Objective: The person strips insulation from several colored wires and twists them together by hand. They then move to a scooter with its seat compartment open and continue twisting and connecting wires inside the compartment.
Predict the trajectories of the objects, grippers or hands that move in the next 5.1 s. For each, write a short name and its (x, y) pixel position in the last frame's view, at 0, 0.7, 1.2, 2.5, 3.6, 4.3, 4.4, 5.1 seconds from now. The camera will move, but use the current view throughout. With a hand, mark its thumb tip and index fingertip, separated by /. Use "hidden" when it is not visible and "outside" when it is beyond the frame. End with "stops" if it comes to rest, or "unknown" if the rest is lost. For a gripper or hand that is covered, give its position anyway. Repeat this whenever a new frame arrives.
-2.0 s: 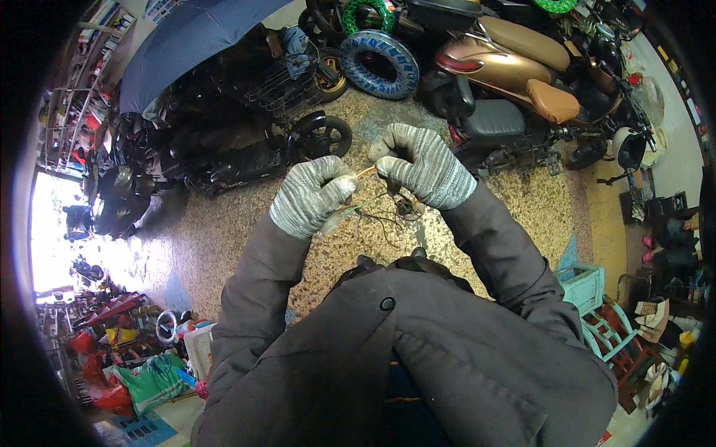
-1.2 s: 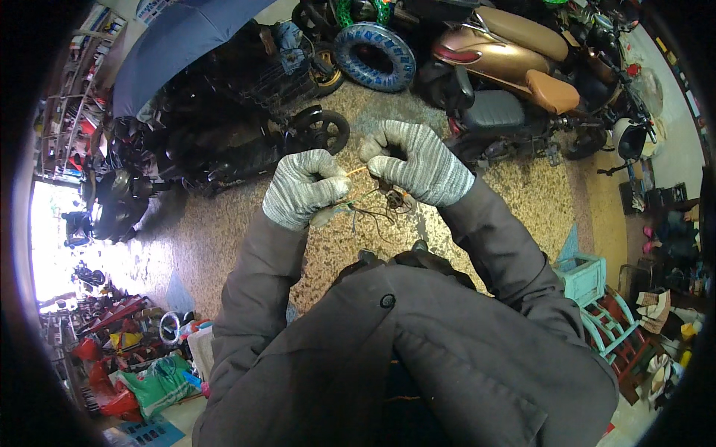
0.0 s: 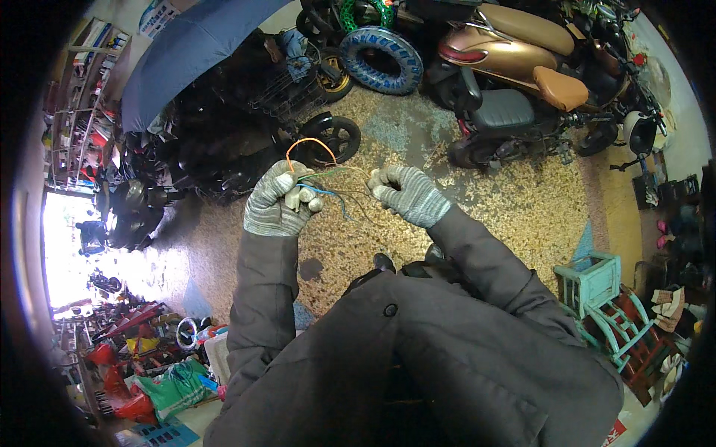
bundle of colored wires with connector: (324, 179) (309, 188) (306, 192) (314, 191) (319, 190) (339, 183) (340, 182) (353, 178)
left hand: (283, 179)/(294, 167) (263, 186)/(274, 173) (266, 190)/(276, 179) (277, 191)/(287, 177) (286, 188)/(294, 174) (301, 180)/(301, 166) (303, 179)/(302, 164) (344, 182)/(339, 161)
right hand: (375, 192)/(374, 189) (354, 197)/(349, 191) (342, 195)/(341, 186) (349, 187)/(351, 182) (339, 201)/(345, 187) (381, 186)/(388, 184) (380, 188)/(387, 185) (363, 186)/(359, 177)

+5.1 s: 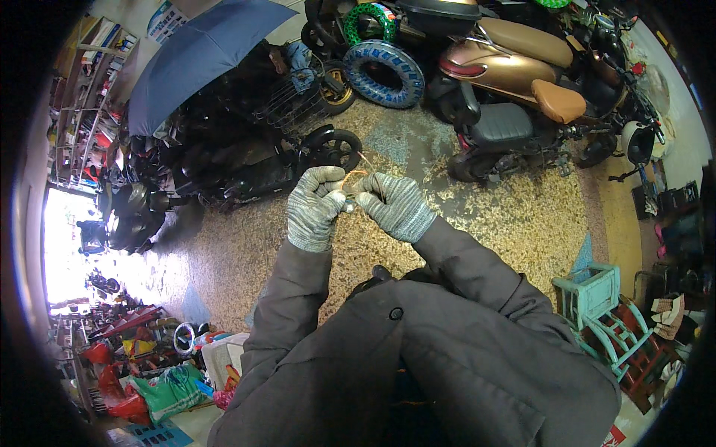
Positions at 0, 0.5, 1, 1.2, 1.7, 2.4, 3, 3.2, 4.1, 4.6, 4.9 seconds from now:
bundle of colored wires with connector: (351, 190) (357, 196) (363, 204) (356, 196) (370, 210) (362, 189) (350, 186) (341, 186) (260, 199) (216, 194) (202, 196)
left hand: (342, 193)/(338, 174) (355, 201)/(348, 176) (347, 198)/(344, 175) (349, 198)/(345, 174) (358, 205)/(359, 197) (353, 187)/(354, 183) (338, 188)/(337, 178) (326, 192)/(326, 180) (251, 202)/(250, 195) (208, 190)/(214, 189) (196, 196)/(202, 193)
right hand: (361, 198)/(357, 189) (360, 205)/(363, 198) (374, 201)/(373, 197) (367, 201)/(365, 194) (372, 197)/(376, 196) (366, 206)/(371, 201) (349, 206)/(354, 197) (343, 209)/(347, 198) (263, 217)/(265, 207) (220, 180)/(203, 173) (208, 186)/(186, 189)

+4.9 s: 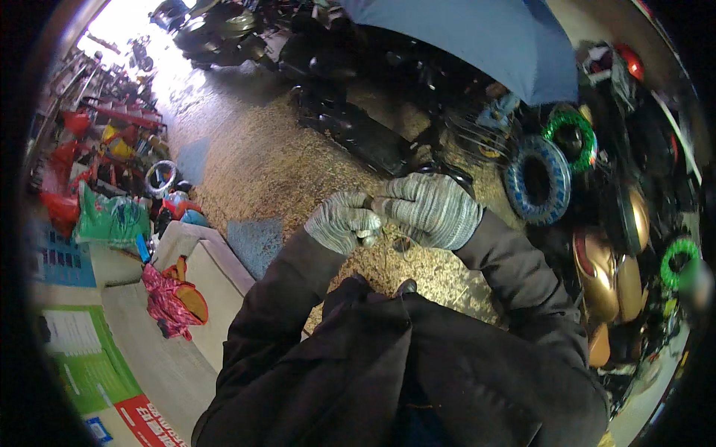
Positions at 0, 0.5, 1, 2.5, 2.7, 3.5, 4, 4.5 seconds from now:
bundle of colored wires with connector: (384, 231) (253, 161) (199, 124) (158, 81) (153, 76) (154, 60) (143, 66) (136, 74)
left hand: (371, 215)/(377, 212) (254, 156)/(261, 152) (201, 129)/(196, 125) (157, 81)/(157, 82) (154, 77)/(154, 79) (153, 62)/(153, 62) (142, 68)/(142, 68) (135, 75)/(135, 75)
right hand: (403, 228)/(375, 203) (262, 151)/(243, 137) (198, 116)/(201, 117) (159, 76)/(158, 77) (155, 73)/(152, 72) (153, 58)/(154, 58) (143, 65)/(142, 64) (137, 73)/(137, 74)

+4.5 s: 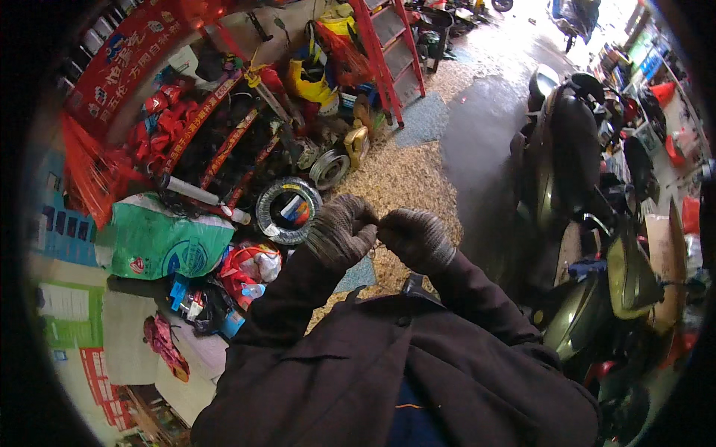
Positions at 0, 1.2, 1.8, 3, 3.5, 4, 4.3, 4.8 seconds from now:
bundle of colored wires with connector: (377, 227) (448, 69) (500, 39) (517, 11) outside outside outside outside
left hand: (373, 231)/(372, 222) (443, 66)/(442, 65) (493, 34)/(491, 37) (518, 4)/(518, 6) outside outside outside outside
right hand: (382, 236)/(383, 232) (452, 71)/(456, 69) (500, 37)/(507, 35) (520, 14)/(521, 14) outside outside outside outside

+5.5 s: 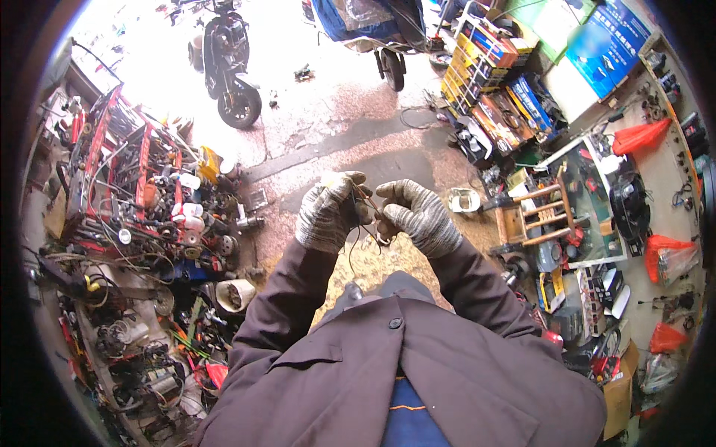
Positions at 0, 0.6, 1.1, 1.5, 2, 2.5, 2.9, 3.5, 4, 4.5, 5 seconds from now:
bundle of colored wires with connector: (366, 218) (310, 75) (300, 21) (293, 1) outside outside outside outside outside outside outside
left hand: (340, 183)/(358, 179) (298, 65)/(298, 65) (284, 16)/(291, 17) outside outside outside outside outside outside outside outside
right hand: (388, 208)/(380, 194) (319, 74)/(319, 77) (311, 17)/(311, 20) outside outside outside outside outside outside outside outside

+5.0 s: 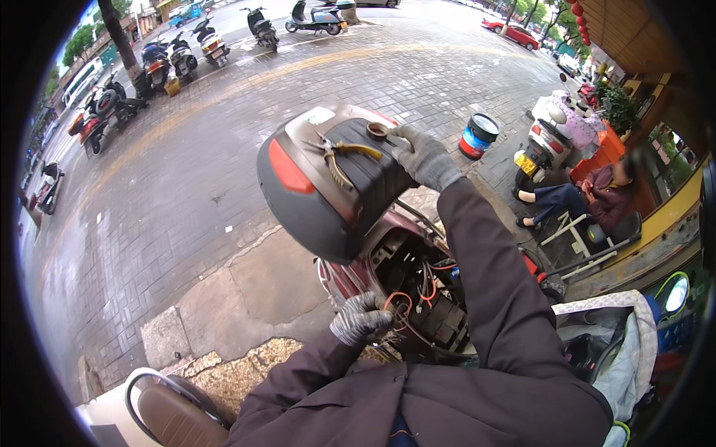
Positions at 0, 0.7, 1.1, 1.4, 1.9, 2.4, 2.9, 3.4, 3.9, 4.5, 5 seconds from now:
bundle of colored wires with connector: (394, 315) (438, 283) (475, 315) (483, 319) (486, 323) (492, 329) (490, 326) (490, 325) (479, 331) (486, 337) (488, 336)
roll of black electrical tape: (378, 131) (469, 295) (491, 326) (501, 333) (511, 347) (511, 346) (511, 335) (514, 333) (523, 327) (532, 319) (526, 316)
left hand: (389, 314)/(388, 313) (434, 279)/(431, 276) (473, 312)/(472, 310) (487, 312)/(482, 314) (490, 314)/(489, 315) (501, 313)/(496, 309) (499, 313)/(497, 307) (495, 316)/(498, 310) (488, 318)/(494, 315) (498, 326)/(497, 323) (496, 325)/(496, 320)
right hand: (398, 154)/(396, 138) (463, 306)/(454, 303) (477, 335)/(474, 325) (486, 343)/(482, 334) (493, 359)/(490, 348) (490, 355)/(488, 346) (490, 345)/(489, 336) (492, 345)/(492, 335) (502, 338)/(502, 327) (513, 325)/(515, 317) (509, 318)/(505, 314)

